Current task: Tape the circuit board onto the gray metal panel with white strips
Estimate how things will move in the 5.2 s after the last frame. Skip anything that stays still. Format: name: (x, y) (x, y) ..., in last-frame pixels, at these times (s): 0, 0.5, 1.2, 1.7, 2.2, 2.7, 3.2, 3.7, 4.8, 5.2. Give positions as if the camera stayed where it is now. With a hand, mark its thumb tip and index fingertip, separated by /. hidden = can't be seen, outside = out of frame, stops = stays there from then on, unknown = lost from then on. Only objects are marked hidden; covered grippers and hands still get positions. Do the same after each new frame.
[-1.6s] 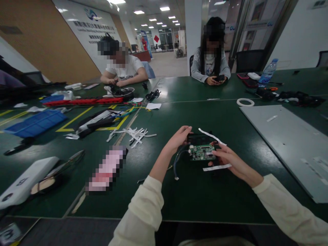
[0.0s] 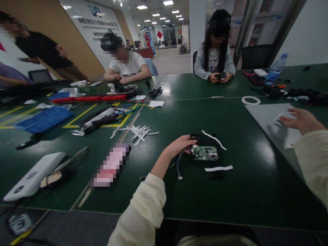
green circuit board on black bracket with cables: (206, 152) (205, 153) (205, 153) (199, 155) (204, 149) stops
white tape strip: hidden (275, 114) (256, 103) (190, 130) (204, 130) (213, 127) (214, 126) (216, 125) (218, 128) (220, 127)
left hand: (198, 142)/(199, 141) (198, 142)/(199, 141) (198, 142)/(199, 142) (198, 142)/(198, 142) (189, 132)/(189, 132) (208, 140)/(208, 142) (207, 140)/(209, 141) (210, 144)/(213, 143) (215, 148)/(215, 146) (214, 144)/(215, 145)

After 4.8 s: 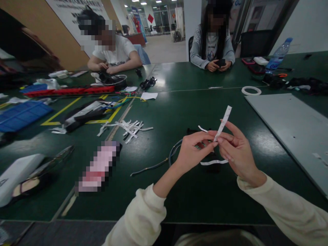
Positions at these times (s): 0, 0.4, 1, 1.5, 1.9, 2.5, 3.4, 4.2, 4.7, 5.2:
gray metal panel: (296, 132) (296, 132) (296, 132) (296, 132) (296, 132) (296, 132) (313, 140) (310, 141) (294, 143) (266, 150)
white tape strip: (223, 123) (226, 121) (223, 131) (215, 124) (188, 158) (189, 158) (186, 152) (186, 150) (184, 148) (181, 148)
left hand: (218, 146)/(218, 143) (217, 141)/(218, 143) (222, 147)/(221, 150) (205, 142)/(209, 139) (206, 146)/(208, 142) (206, 145)/(208, 140) (207, 160)/(209, 137) (207, 158)/(208, 137) (207, 153)/(206, 133) (207, 152)/(206, 129)
right hand: (219, 141)/(222, 121) (220, 140)/(222, 122) (220, 143)/(217, 132) (219, 139)/(213, 129) (196, 161)/(201, 131) (194, 160)/(201, 130) (269, 122)/(277, 120) (264, 125)/(270, 123) (251, 138)/(253, 129) (233, 160)/(230, 145)

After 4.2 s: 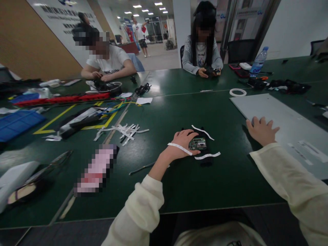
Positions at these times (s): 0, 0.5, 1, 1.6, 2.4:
green circuit board on black bracket with cables: (197, 143) (197, 139) (197, 135) (197, 133) (211, 141)
gray metal panel: (284, 132) (270, 134) (247, 141) (224, 148) (210, 149)
white tape strip: (180, 148) (177, 146) (174, 145) (173, 145) (187, 147)
left hand: (199, 153)/(199, 135) (198, 149)/(197, 131) (198, 147)/(196, 127) (198, 145)/(196, 125) (211, 152)/(208, 133)
right hand: (248, 122)/(254, 120) (237, 133)/(239, 126) (222, 153)/(220, 140) (214, 184)/(203, 164) (244, 143)/(240, 133)

